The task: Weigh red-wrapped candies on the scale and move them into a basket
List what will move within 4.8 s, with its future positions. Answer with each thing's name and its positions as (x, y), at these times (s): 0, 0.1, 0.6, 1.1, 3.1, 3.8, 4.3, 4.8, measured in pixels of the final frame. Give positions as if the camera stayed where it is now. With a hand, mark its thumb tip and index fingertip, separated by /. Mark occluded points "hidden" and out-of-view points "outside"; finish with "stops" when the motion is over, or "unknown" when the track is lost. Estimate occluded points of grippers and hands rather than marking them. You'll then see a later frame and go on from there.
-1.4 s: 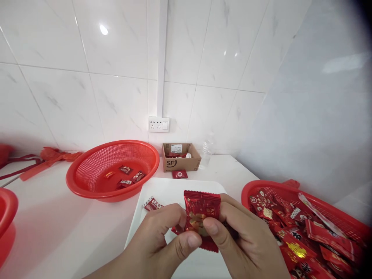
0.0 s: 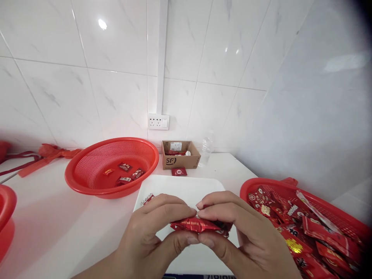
red packet with nut picture: (199, 226) (200, 227) (195, 227) (205, 217) (205, 229) stops
small red candy with checkered ends: (148, 200) (148, 200) (148, 200) (148, 200) (133, 220) (153, 226) stops
left hand: (198, 231)/(203, 217) (198, 232)/(204, 221) (199, 235)/(201, 222) (182, 213)/(184, 201) unknown
right hand: (199, 229)/(199, 221) (197, 232)/(197, 221) (203, 228)/(202, 234) (211, 208)/(206, 218) (144, 233)/(146, 204) (234, 191)/(233, 184) unknown

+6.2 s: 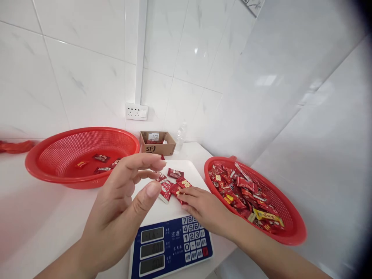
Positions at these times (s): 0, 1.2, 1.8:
plain red candy packet: (179, 194) (175, 215) (175, 215)
left hand: (157, 180)/(161, 163) (143, 184)/(151, 164) (144, 185)/(152, 165)
right hand: (182, 208)/(175, 198) (154, 186)/(159, 172) (167, 171)/(168, 160)

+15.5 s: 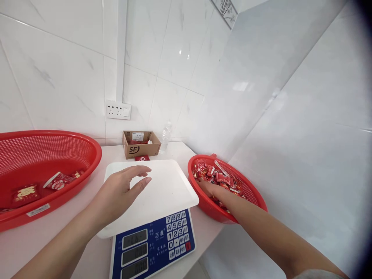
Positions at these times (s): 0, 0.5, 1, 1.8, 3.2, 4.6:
red packet with round white logo: hidden (204, 175) (197, 158) (154, 179) stops
maroon packet with white lettering: hidden hidden (187, 162) (136, 199) (147, 205) (147, 205)
left hand: (149, 176)/(149, 173) (150, 178)/(151, 174) (150, 179)/(153, 175) (134, 202)/(142, 186) (140, 195)/(148, 186) (139, 198)/(141, 179)

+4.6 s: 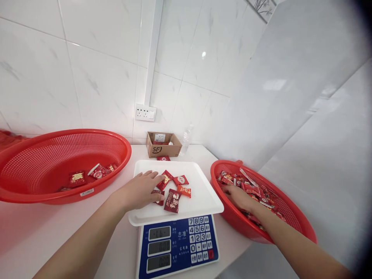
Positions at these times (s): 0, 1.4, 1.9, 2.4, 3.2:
left hand: (165, 194)/(165, 177) (165, 193)/(170, 173) (166, 192)/(167, 173) (165, 192)/(166, 174) (166, 183)/(167, 170)
right hand: (218, 189)/(221, 193) (219, 175)/(213, 174) (218, 187)/(215, 194) (220, 189)/(222, 193) (176, 197)/(178, 176)

